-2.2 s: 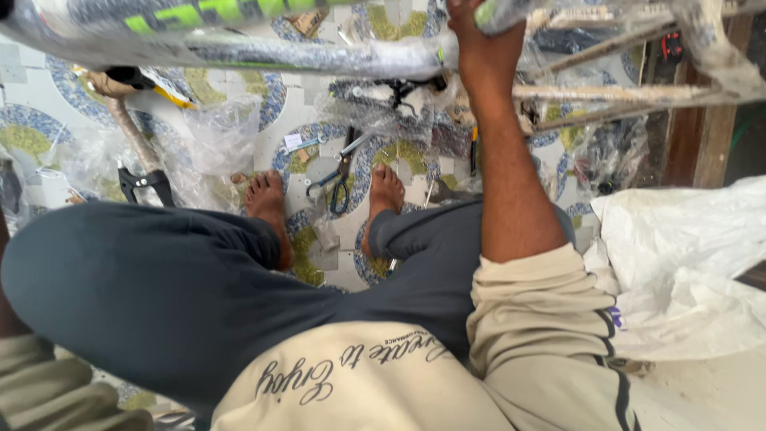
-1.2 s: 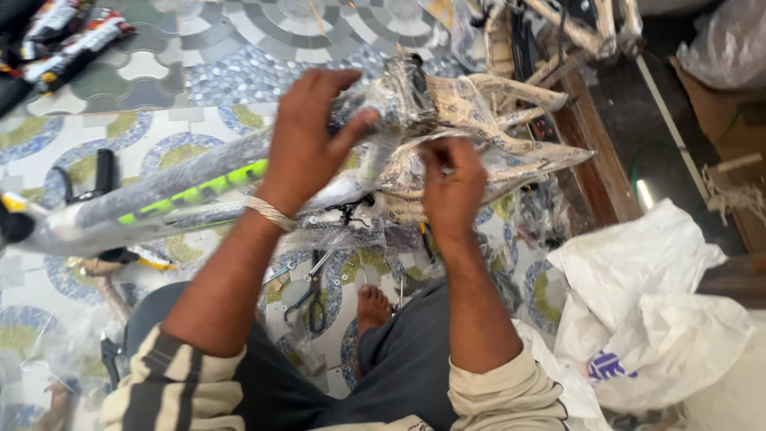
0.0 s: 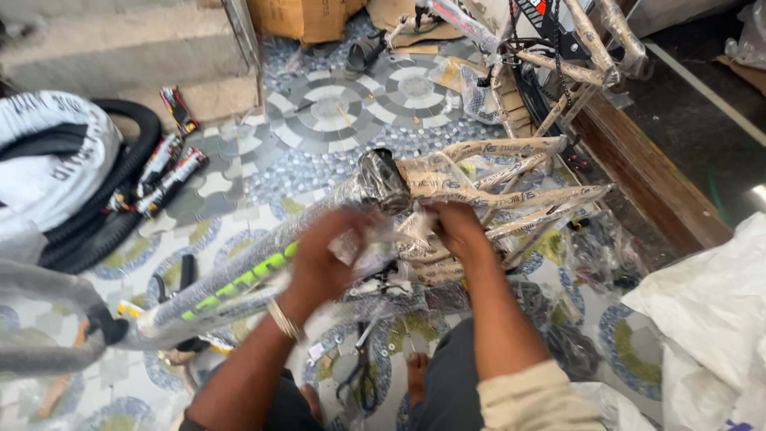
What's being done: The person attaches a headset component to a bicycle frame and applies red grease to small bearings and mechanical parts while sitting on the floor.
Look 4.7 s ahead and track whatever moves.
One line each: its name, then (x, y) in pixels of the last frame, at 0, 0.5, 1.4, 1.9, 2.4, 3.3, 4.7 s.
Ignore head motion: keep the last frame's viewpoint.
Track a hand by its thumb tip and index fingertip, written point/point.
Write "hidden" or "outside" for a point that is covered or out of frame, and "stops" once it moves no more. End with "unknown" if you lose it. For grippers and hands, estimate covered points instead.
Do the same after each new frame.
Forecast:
strip of clear plastic wrap: (381, 233) (366, 158) (162, 331) hidden hidden hidden hidden
black lock ring: hidden hidden (373, 153) (373, 153) (380, 151) (385, 154) (389, 157)
left hand: (364, 238)/(372, 226) (341, 146)/(347, 136) (66, 398)/(78, 364) outside/(101, 403) (370, 153)/(377, 144) (384, 137)/(404, 152) (381, 131)/(400, 163)
right hand: (424, 194)/(421, 193) (410, 155)/(394, 137) (403, 210)/(404, 223) (374, 212)/(409, 211) (387, 201)/(415, 207) (387, 218)/(411, 201) (389, 219)/(410, 199)

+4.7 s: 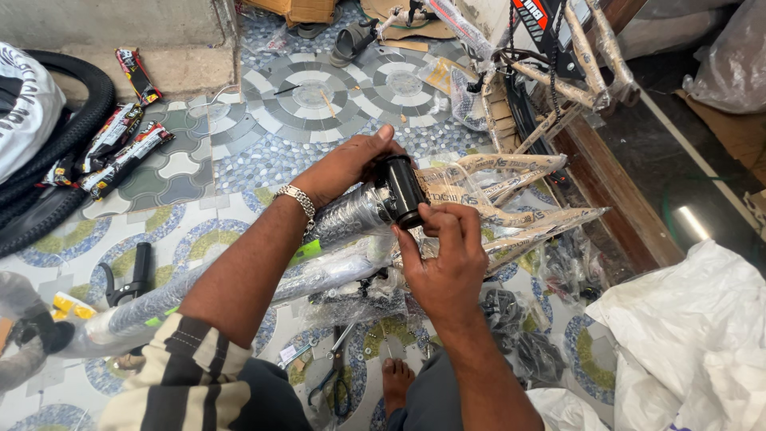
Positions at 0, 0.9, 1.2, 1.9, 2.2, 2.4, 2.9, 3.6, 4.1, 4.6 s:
left hand: (391, 133)/(405, 168) (385, 157)/(388, 166) (379, 144)/(400, 160) (379, 154)/(391, 163) (380, 173)/(388, 178) (388, 167)/(402, 176) (385, 169)/(388, 178) (382, 162)/(388, 179) (383, 165)/(385, 179) (374, 155)/(384, 178)
right hand: (395, 229)/(421, 211) (390, 229)/(425, 220) (386, 233)/(420, 211) (390, 238)/(416, 212) (396, 240)/(425, 224) (393, 240)/(434, 225) (397, 241)/(434, 233) (390, 245)/(433, 224) (387, 246)/(432, 225) (382, 247)/(432, 227)

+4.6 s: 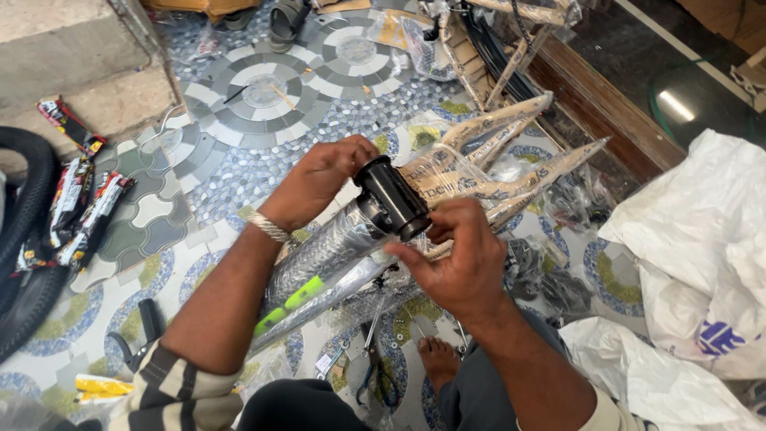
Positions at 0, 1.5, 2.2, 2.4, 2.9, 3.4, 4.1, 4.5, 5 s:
black lock ring: (372, 166) (373, 166) (362, 163) (338, 154) hidden hidden hidden hidden hidden
left hand: (350, 158)/(368, 177) (358, 155)/(378, 169) (357, 169)/(374, 166) (340, 137)/(348, 164) (407, 365)/(409, 353) (363, 158)/(373, 142) (373, 143)/(379, 175) (373, 159)/(388, 166) (366, 167)/(386, 162)
right hand: (388, 255)/(435, 219) (395, 247)/(430, 218) (402, 242)/(427, 221) (402, 242)/(429, 221) (395, 244)/(421, 223) (394, 239)/(418, 216) (400, 249)/(424, 226) (399, 252)/(425, 226) (401, 246)/(432, 222)

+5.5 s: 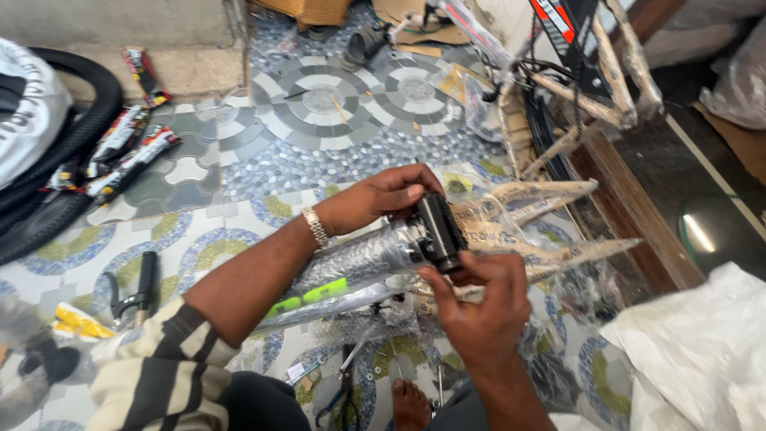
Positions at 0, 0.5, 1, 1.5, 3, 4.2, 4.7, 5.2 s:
black threaded bearing cup: (429, 194) (431, 192) (430, 193) (427, 193) (378, 176) (408, 184) (406, 181) (401, 179)
left hand: (419, 188)/(432, 201) (428, 184)/(434, 202) (439, 179)/(431, 200) (429, 183)/(437, 199) (378, 165)/(381, 174) (406, 177)/(415, 177) (397, 166)/(414, 177) (398, 136)/(417, 181)
right hand: (427, 270)/(463, 255) (424, 271)/(472, 251) (423, 281)/(466, 256) (428, 268)/(445, 260) (553, 292)/(582, 277) (520, 301)/(539, 279) (506, 301)/(525, 278) (497, 302)/(513, 280)

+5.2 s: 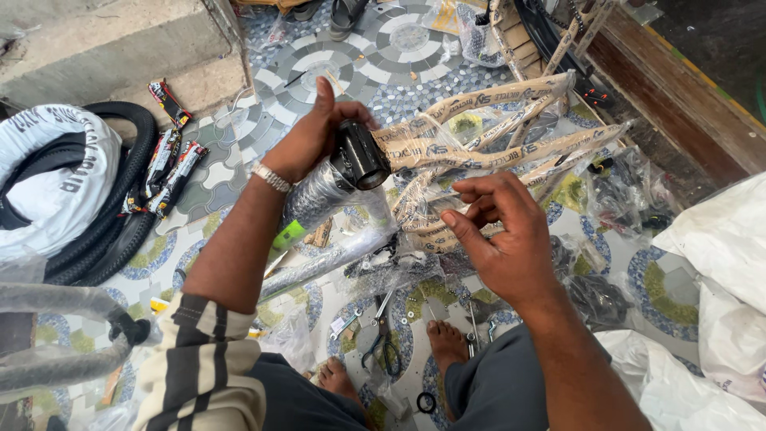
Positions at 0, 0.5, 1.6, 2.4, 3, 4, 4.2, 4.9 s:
black threaded bearing cup: (349, 123) (350, 122) (348, 124) outside outside hidden hidden outside
small can of red grease: hidden hidden hidden hidden outside outside (317, 380) (341, 351)
left hand: (327, 81)/(370, 122) (345, 81)/(363, 137) (335, 96)/(355, 127) outside outside outside (300, 398)/(303, 402) outside
right hand: (446, 215)/(459, 190) (441, 217)/(452, 192) (430, 222)/(438, 197) (328, 325)/(316, 302) (329, 378)/(325, 364) (371, 408)/(378, 392) (371, 398)/(377, 382) (352, 337)/(358, 324)

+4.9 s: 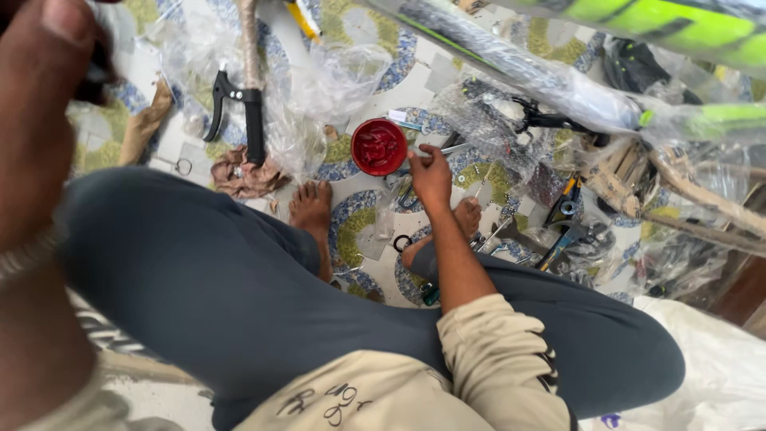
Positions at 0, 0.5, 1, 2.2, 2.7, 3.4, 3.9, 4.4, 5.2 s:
black threaded bearing cup: (96, 66) hidden hidden hidden hidden (413, 103) (457, 179) (475, 185) (484, 193)
small can of red grease: (379, 146) (392, 152) (394, 160) (405, 163) (402, 154) (393, 201) stops
left hand: (116, 45)/(143, 61) (357, 157)/(343, 143) (384, 160)/(373, 153) (398, 172)/(391, 163) (391, 153)/(380, 149) (410, 75)/(421, 88) (446, 167)/(468, 158) (466, 181)/(487, 165) (472, 197)/(491, 175)
right hand: (404, 147)/(417, 139) (413, 155)/(411, 156) (410, 161)/(409, 160) (374, 190)/(389, 164) (388, 202)/(395, 164) (456, 186)/(459, 140) (479, 247)/(490, 211) (479, 231)/(481, 201) (512, 214)/(503, 196)

